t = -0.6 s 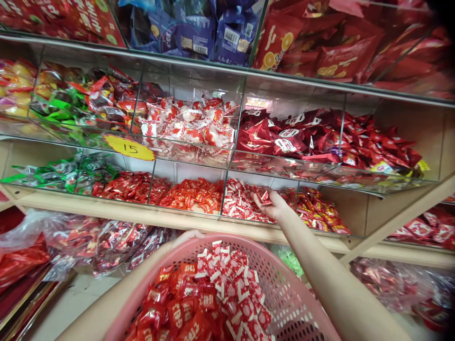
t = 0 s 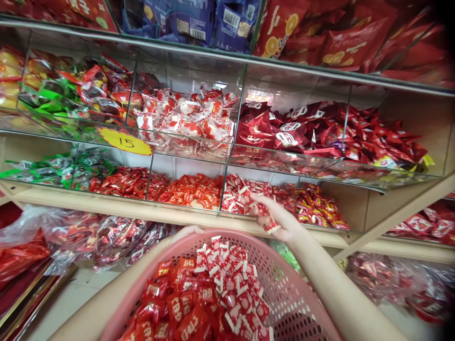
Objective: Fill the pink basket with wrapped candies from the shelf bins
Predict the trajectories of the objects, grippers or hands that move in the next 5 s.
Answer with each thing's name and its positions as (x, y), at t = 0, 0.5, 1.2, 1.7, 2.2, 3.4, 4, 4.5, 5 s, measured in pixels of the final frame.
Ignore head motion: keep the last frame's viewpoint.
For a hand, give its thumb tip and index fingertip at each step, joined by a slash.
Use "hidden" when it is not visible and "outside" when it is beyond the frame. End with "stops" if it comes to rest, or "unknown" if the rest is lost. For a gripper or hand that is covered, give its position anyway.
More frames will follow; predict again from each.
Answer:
handful of red-and-white wrapped candies: (265, 218) (235, 246) (249, 251) (243, 249) (238, 243) (246, 252) (239, 251) (235, 249) (243, 247)
right hand: (252, 197)/(248, 197) (229, 251)/(227, 246) (241, 235)/(234, 230) (236, 239)/(233, 241) (230, 240)/(230, 239) (237, 238)/(236, 241) (228, 238)/(225, 236) (222, 236)/(225, 231) (236, 227)/(232, 227)

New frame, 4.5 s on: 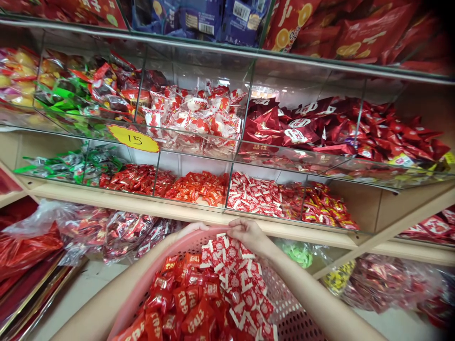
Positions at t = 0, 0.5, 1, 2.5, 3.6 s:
right hand: (228, 232)/(230, 227) (241, 224)/(238, 224) (235, 238)/(233, 232) (238, 236)/(238, 228) (229, 240)/(222, 221)

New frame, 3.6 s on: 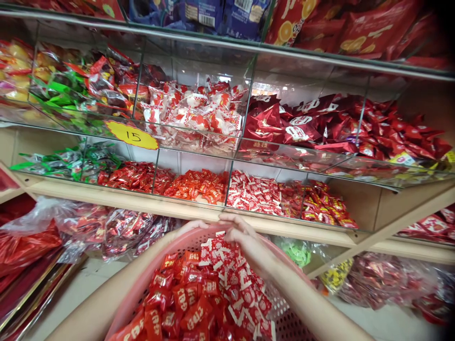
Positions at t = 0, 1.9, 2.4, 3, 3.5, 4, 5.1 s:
pink perforated plastic basket: (220, 288) hidden (225, 278) (224, 276) (225, 275) (225, 274) hidden
handful of red-and-white wrapped candies: hidden hidden hidden hidden (268, 187) (269, 182) (244, 225)

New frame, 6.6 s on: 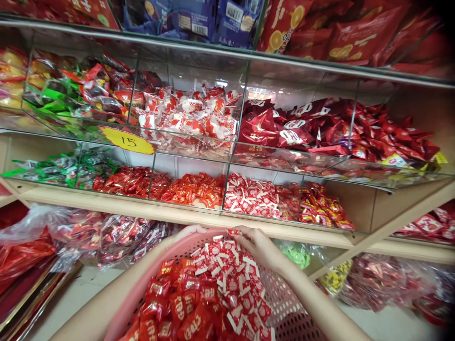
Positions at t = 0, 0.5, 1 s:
right hand: (236, 236)/(231, 239) (237, 236)/(237, 242) (239, 229)/(235, 224)

